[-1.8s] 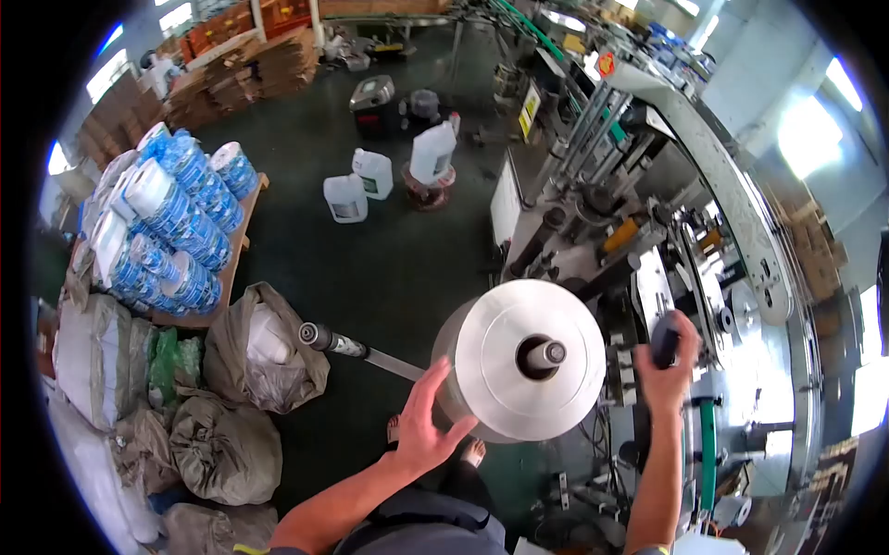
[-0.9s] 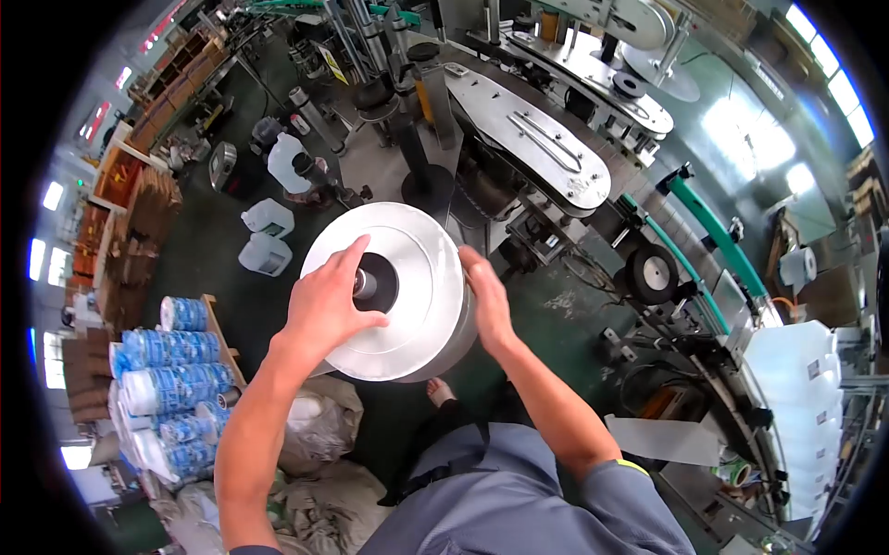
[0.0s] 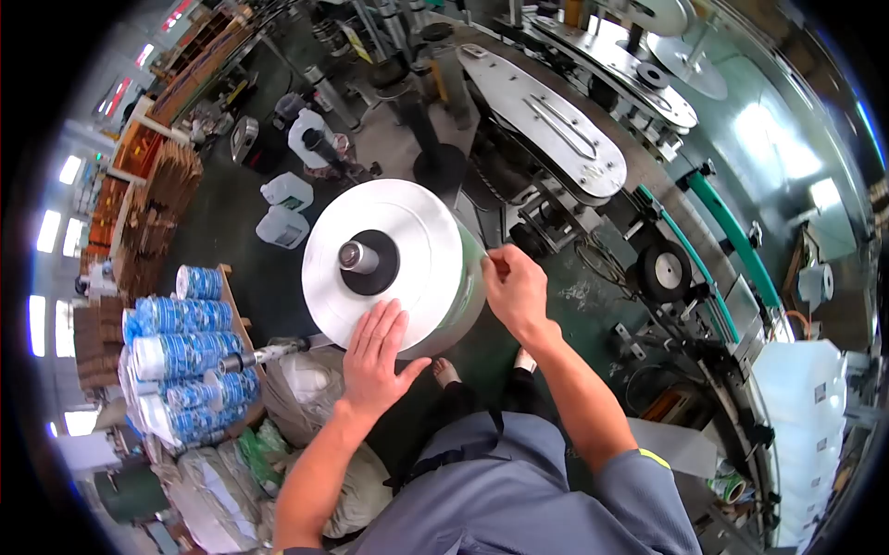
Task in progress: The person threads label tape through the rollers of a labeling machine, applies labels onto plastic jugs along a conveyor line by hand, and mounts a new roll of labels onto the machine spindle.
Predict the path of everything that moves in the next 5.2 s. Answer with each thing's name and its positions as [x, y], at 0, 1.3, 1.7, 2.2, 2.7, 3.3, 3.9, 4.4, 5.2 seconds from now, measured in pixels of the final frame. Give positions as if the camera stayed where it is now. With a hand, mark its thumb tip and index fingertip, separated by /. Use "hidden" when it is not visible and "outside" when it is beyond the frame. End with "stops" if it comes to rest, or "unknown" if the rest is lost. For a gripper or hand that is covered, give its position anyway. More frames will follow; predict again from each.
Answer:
label tape with white backing: [476, 271] [440, 400] [444, 405] [463, 396] [467, 411] [486, 417] [461, 414] [479, 424] [552, 503]
green product label: hidden [417, 426] [429, 444] [565, 504] [794, 428] stops
green product label: hidden hidden hidden hidden hidden [489, 353] [494, 333] [721, 506] [795, 463]
left hand: [427, 357]/[398, 311] [426, 419]/[440, 395] [436, 393]/[424, 396] [421, 383]/[414, 390] [445, 396]/[434, 391] [482, 413]/[476, 405] [445, 415]/[447, 393] [463, 427]/[466, 397] [545, 521]/[544, 503]
right hand: [487, 260]/[491, 258] [444, 413]/[447, 412] [451, 453]/[455, 460] [628, 530]/[638, 536] [816, 427]/[815, 432] [554, 434]/[561, 421] [549, 344]/[544, 353] [729, 538]/[727, 539] [739, 460]/[737, 453]

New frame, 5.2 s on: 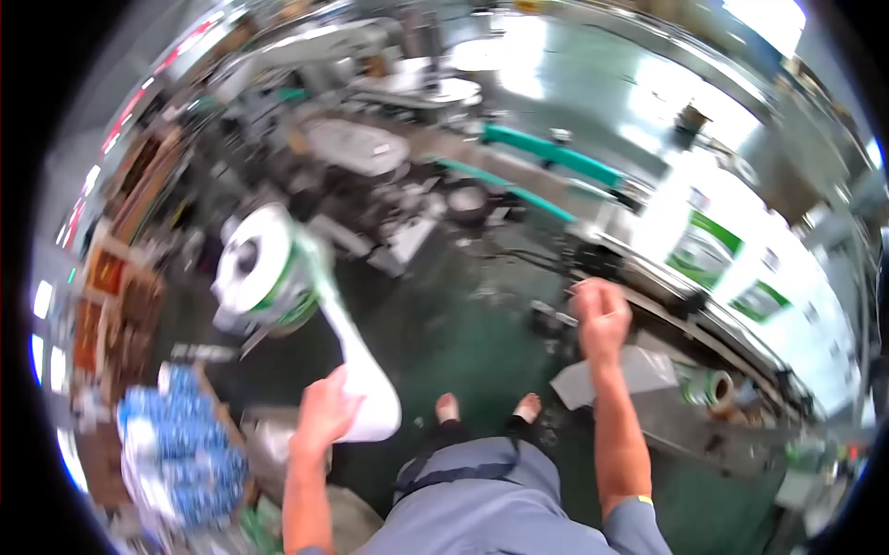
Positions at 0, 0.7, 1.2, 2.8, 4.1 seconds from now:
label tape with white backing: [358, 375] [300, 366] [307, 350] [344, 373] [202, 406]
green product label: hidden [225, 329] [246, 291] [830, 385] hidden
left hand: [361, 398]/[351, 376] [300, 359]/[306, 357] [304, 339]/[306, 339] [332, 420]/[311, 412] [195, 430]/[193, 431]
right hand: [581, 287]/[581, 286] [306, 374]/[300, 355] [322, 325]/[316, 315] [823, 394]/[816, 392] [228, 394]/[223, 388]

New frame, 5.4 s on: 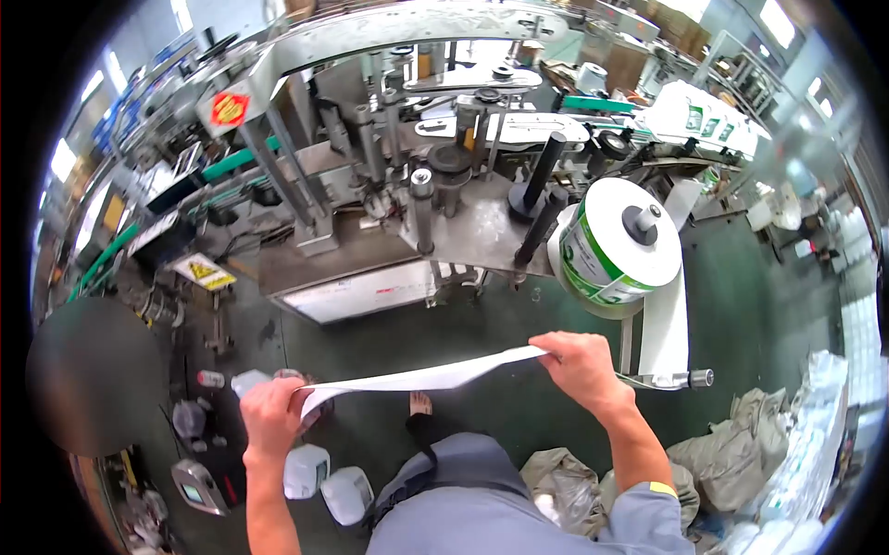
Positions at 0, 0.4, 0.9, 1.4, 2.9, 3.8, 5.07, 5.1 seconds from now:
label tape with white backing: [424, 377] [436, 165] [431, 113] [401, 178] [288, 160] [358, 77] [333, 87] [347, 104]
left hand: [310, 390]/[300, 389] [299, 163]/[295, 150] [303, 62]/[295, 53] [263, 133]/[252, 125] [257, 193]/[260, 186] [317, 63]/[312, 60] [310, 98]/[310, 96] [309, 99]/[308, 98]
right hand: [545, 353]/[538, 344] [627, 185]/[632, 186] [572, 175]/[572, 176] [503, 209]/[494, 207] [316, 146]/[316, 138] [390, 86]/[386, 83] [333, 87]/[346, 68] [337, 90]/[351, 68]

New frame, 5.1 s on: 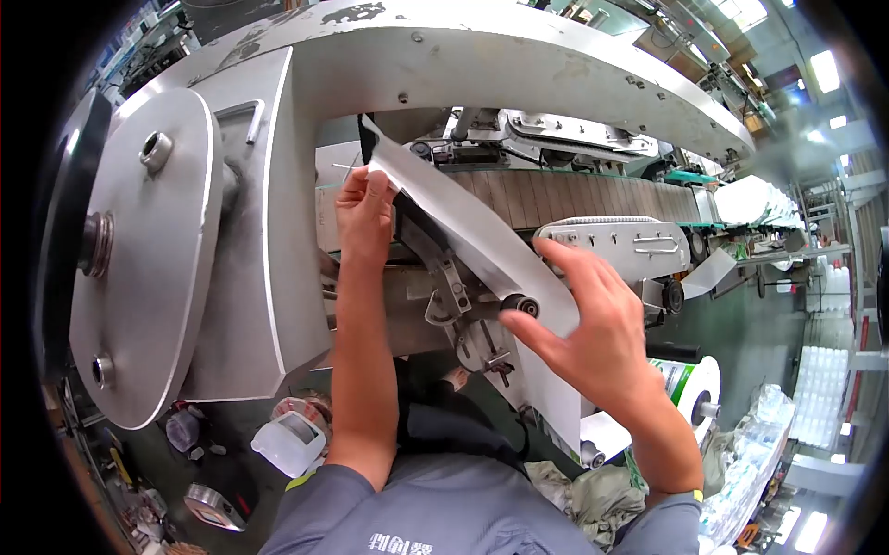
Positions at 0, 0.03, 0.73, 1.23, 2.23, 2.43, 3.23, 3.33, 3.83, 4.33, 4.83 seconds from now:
label tape with white backing: [472, 233] [467, 225] [474, 258] [469, 263] [473, 261] [469, 264] [439, 252] [439, 252] [424, 240] [398, 212] [395, 204]
left hand: [382, 180]/[378, 171] [377, 179]/[374, 172] [363, 186]/[366, 181] [343, 175]/[350, 175] [363, 197]/[368, 196] [348, 188]/[355, 187] [373, 209]/[382, 206] [368, 203]/[377, 201] [349, 181]/[358, 176] [376, 216]/[388, 218] [371, 214]/[388, 204]
right hand: [517, 315]/[549, 261] [527, 332]/[563, 268] [562, 413]/[572, 415] [539, 375]/[551, 374] [547, 391]/[562, 397] [539, 375]/[554, 379] [549, 403]/[567, 405] [547, 398]/[564, 401] [535, 366]/[550, 364] [541, 380]/[558, 376] [537, 367]/[551, 366]

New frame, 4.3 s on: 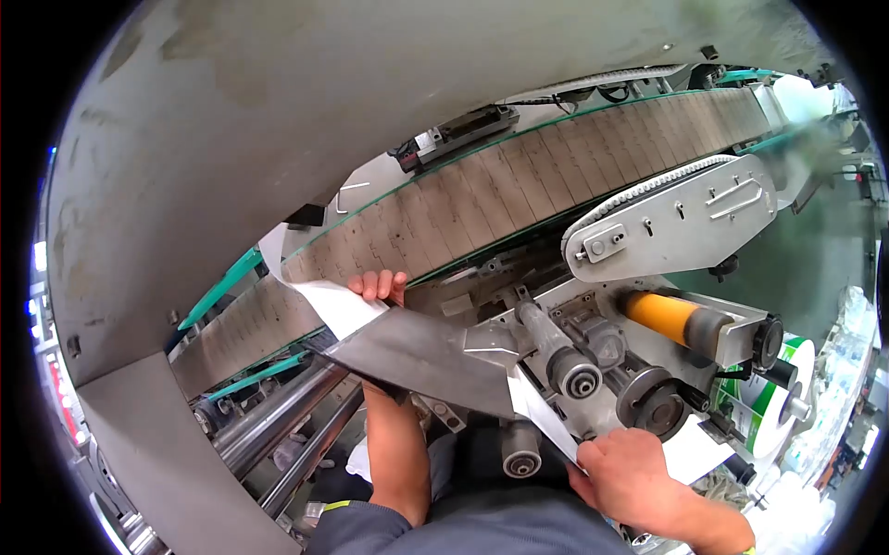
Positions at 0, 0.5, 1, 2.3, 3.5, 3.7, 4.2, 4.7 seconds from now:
label tape with white backing: [347, 308] [340, 300] [342, 297] [345, 294] [425, 290] [418, 306] [526, 276] [454, 443]
left hand: [343, 294]/[356, 293] [336, 295]/[348, 278] [330, 290]/[341, 270] [329, 290]/[345, 265] [301, 309]/[349, 292] [342, 365]/[311, 313] [418, 281]/[410, 262] [328, 273]/[304, 250]
right hand: [574, 472]/[595, 468] [569, 457]/[584, 462] [564, 455]/[580, 458] [565, 461]/[579, 459] [508, 278]/[522, 257] [484, 303]/[506, 283] [671, 209]/[670, 211] unknown

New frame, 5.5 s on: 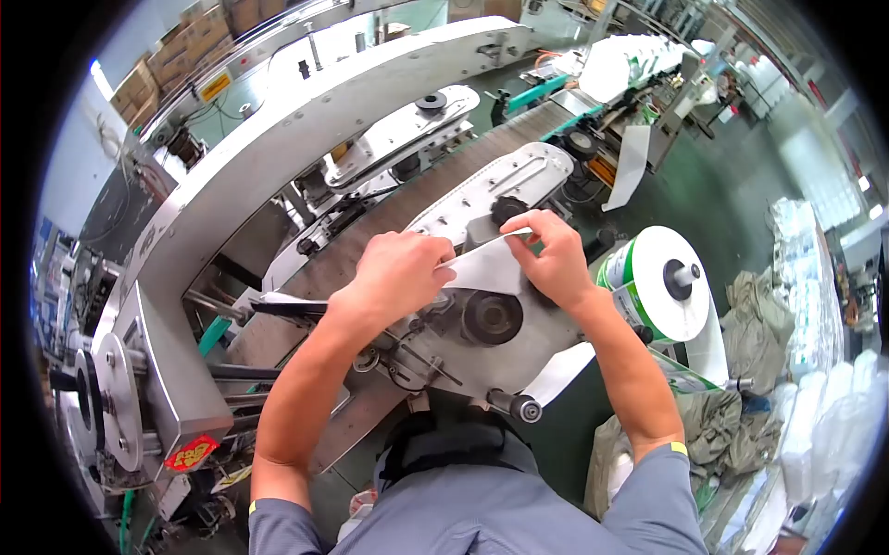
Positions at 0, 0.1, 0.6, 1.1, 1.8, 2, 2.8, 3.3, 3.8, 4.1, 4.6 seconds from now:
label tape with white backing: [479, 264] [487, 273] [464, 232] [449, 247] [450, 240] [418, 238] [409, 247] [420, 249] stops
left hand: [446, 276]/[440, 261] [458, 266]/[448, 259] [437, 245]/[421, 248] [432, 261]/[436, 249] [427, 241]/[417, 244] [405, 216]/[408, 199] [422, 202]/[426, 195] [437, 198]/[449, 198] [440, 207]/[454, 206] [431, 203]/[445, 201] [431, 204]/[445, 201]
right hand: [511, 239]/[510, 228] [510, 257]/[515, 238] [506, 267]/[513, 258] [534, 238]/[539, 200] [507, 202]/[508, 173] [558, 216]/[557, 196] [601, 345]/[604, 337] [581, 345]/[583, 339] [576, 323]/[577, 321] [569, 325]/[570, 323] [570, 317]/[570, 312]

